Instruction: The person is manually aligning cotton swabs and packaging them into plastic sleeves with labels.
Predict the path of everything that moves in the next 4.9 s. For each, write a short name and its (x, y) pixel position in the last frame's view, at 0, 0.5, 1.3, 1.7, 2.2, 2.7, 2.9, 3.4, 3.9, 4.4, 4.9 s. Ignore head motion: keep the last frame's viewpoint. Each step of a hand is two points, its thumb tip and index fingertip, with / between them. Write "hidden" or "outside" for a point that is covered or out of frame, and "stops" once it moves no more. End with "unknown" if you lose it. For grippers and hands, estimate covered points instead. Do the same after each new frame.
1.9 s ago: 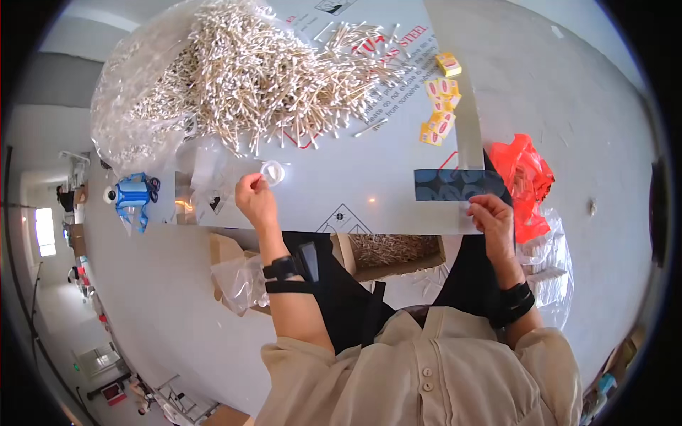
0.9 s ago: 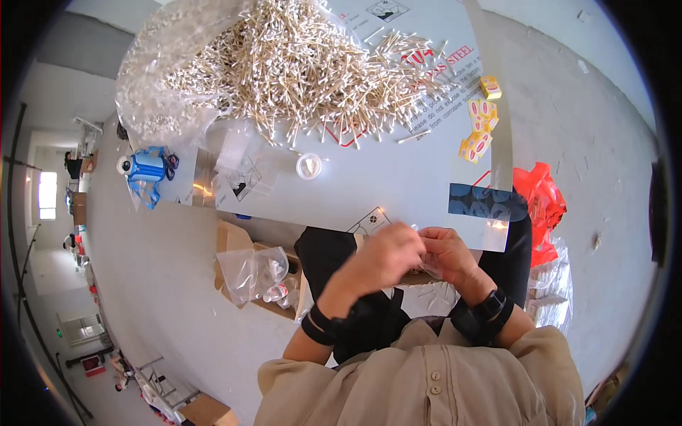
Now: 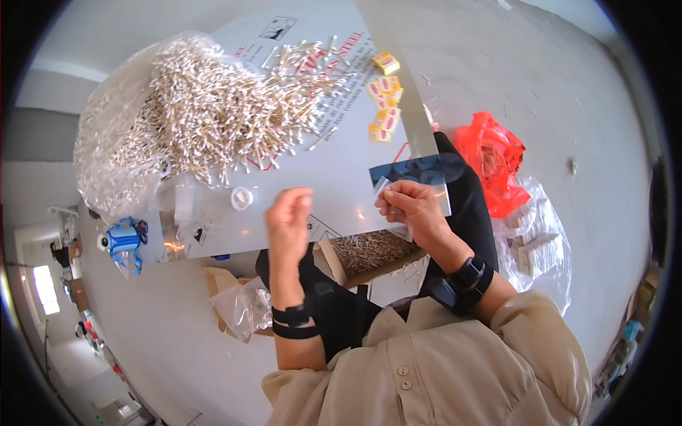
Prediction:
clear plastic sleeve: (392, 208) (421, 208) (464, 198) (469, 191) (477, 144) (462, 160) (463, 160) (467, 159) (471, 166) (452, 163) (447, 169)
left hand: (311, 199)/(308, 193) (397, 211)/(392, 219) (443, 212)/(433, 216) (443, 198)/(452, 192) (450, 142)/(456, 131) (441, 149)/(446, 141) (444, 148)/(449, 140) (449, 149)/(452, 142) (437, 150)/(441, 150) (414, 159)/(414, 157) (418, 152)/(415, 153)
right hand: (387, 190)/(383, 195) (427, 194)/(433, 190) (442, 206)/(441, 211) (442, 210)/(443, 210) (460, 160)/(453, 163) (455, 162)/(453, 165) (457, 161)/(455, 165) (456, 162)/(456, 165) (448, 175)/(448, 177) (417, 188)/(425, 193) (419, 193)/(422, 199)

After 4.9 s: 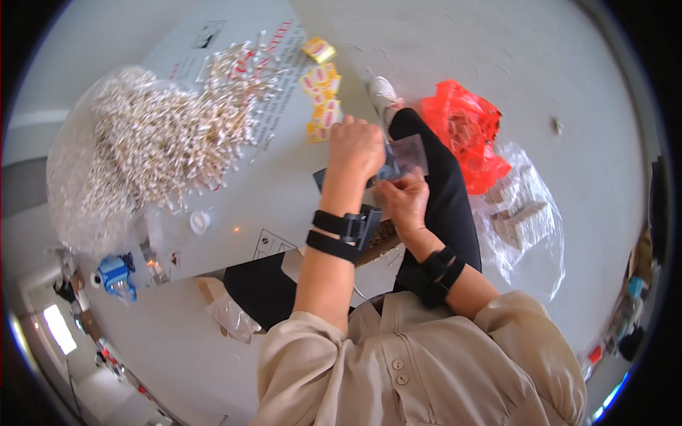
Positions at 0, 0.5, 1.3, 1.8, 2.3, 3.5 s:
single cotton swab: (261, 149) (261, 150) (284, 202) (300, 198) (303, 192) (303, 192)
left hand: (369, 142)/(367, 143) (260, 165)/(250, 158) (284, 194)/(282, 193) (296, 202)/(293, 202) (382, 251)/(366, 224) (401, 249)/(393, 227)
right hand: (380, 183)/(384, 189) (362, 193)/(375, 198) (284, 206)/(277, 197) (327, 152)/(326, 153) (324, 132)/(324, 136) (334, 150)/(335, 146)

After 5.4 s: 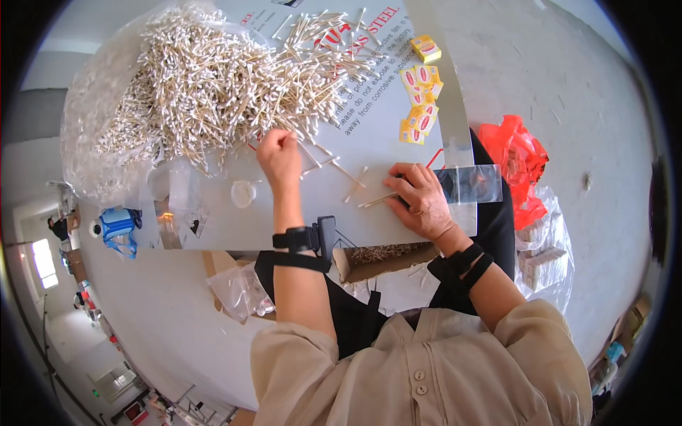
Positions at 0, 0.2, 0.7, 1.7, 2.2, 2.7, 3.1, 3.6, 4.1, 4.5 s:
left hand: (293, 134)/(290, 138) (325, 185)/(324, 190) (331, 210)/(333, 200) (368, 186)/(367, 182) (296, 182)/(295, 171) (325, 148)/(327, 142) (348, 172)/(349, 162) (354, 151)/(358, 130) (355, 185)/(346, 166) (387, 181)/(375, 160)
right hand: (394, 201)/(391, 184) (396, 200)/(394, 183) (396, 200)/(396, 197) (395, 201)/(395, 193) (395, 204)/(395, 189) (395, 202)/(396, 197) (396, 199)/(398, 198) (397, 201)/(401, 197) (413, 183)/(411, 166) (405, 183)/(404, 161)

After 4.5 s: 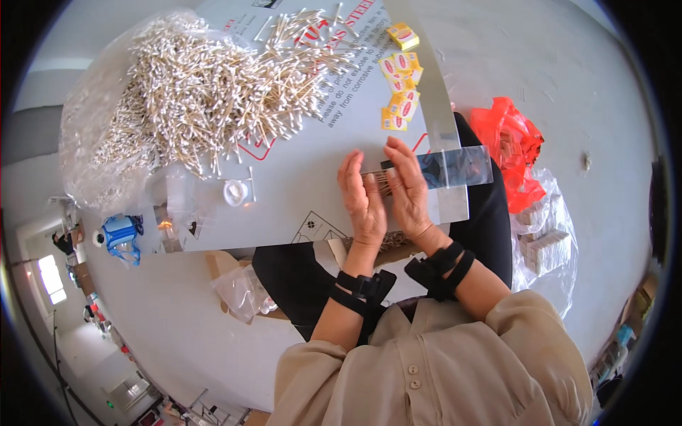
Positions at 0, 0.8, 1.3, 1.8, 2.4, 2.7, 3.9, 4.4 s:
left hand: (370, 172)/(357, 152) (300, 137)/(300, 130) (319, 146)/(308, 130) (332, 166)/(323, 149) (349, 156)/(345, 151) (377, 143)/(373, 139) (384, 186)/(358, 147) (343, 176)/(321, 148)
right hand: (389, 172)/(385, 150) (387, 182)/(386, 164) (386, 184)/(385, 166) (384, 190)/(381, 185) (385, 190)/(386, 186) (392, 185)/(397, 183) (403, 171)/(398, 158) (405, 164)/(400, 146)

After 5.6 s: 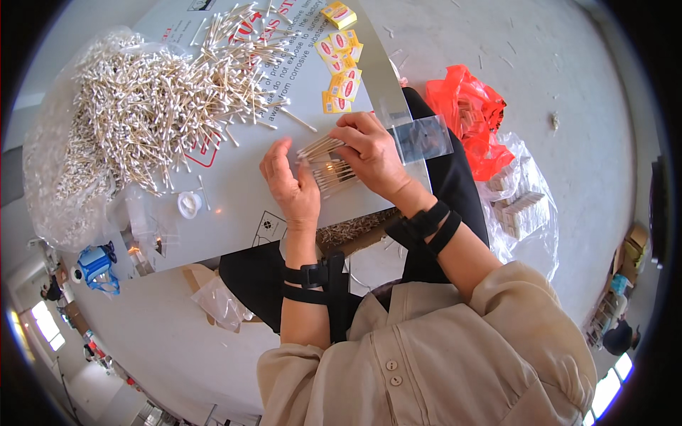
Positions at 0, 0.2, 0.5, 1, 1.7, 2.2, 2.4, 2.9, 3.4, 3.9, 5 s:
left hand: (303, 159)/(291, 140) (306, 169)/(299, 153) (307, 169)/(307, 160) (304, 149)/(302, 143) (301, 146)/(295, 126) (309, 147)/(304, 134) (306, 142)/(307, 138) (338, 179)/(324, 141) (372, 205)/(340, 159) (336, 174)/(289, 145) (347, 186)/(311, 145)
right hand: (342, 145)/(336, 132) (333, 144)/(332, 140) (330, 138)/(334, 137) (331, 138)/(332, 134) (347, 143)/(338, 124) (341, 133)/(335, 118) (339, 135)/(334, 129) (353, 137)/(342, 125) (369, 128)/(353, 121) (365, 142)/(353, 121) (377, 167)/(372, 154)

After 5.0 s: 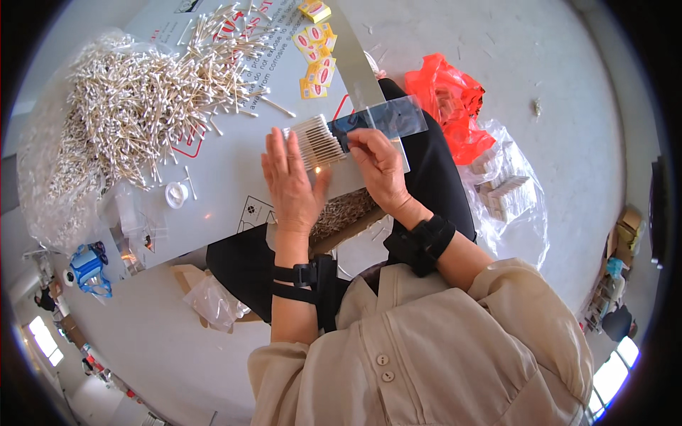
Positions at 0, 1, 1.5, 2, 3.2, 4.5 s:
bunch of cotton swabs: (315, 143) (314, 139) (314, 141) (313, 141) (314, 141) (325, 156)
left hand: (327, 170)/(290, 130) (345, 173)/(312, 135) unknown
right hand: (355, 148)/(350, 136) (348, 157)/(344, 150) (345, 153)/(341, 142) (344, 148)/(340, 139) (336, 133)/(330, 126) (342, 139)/(335, 119)

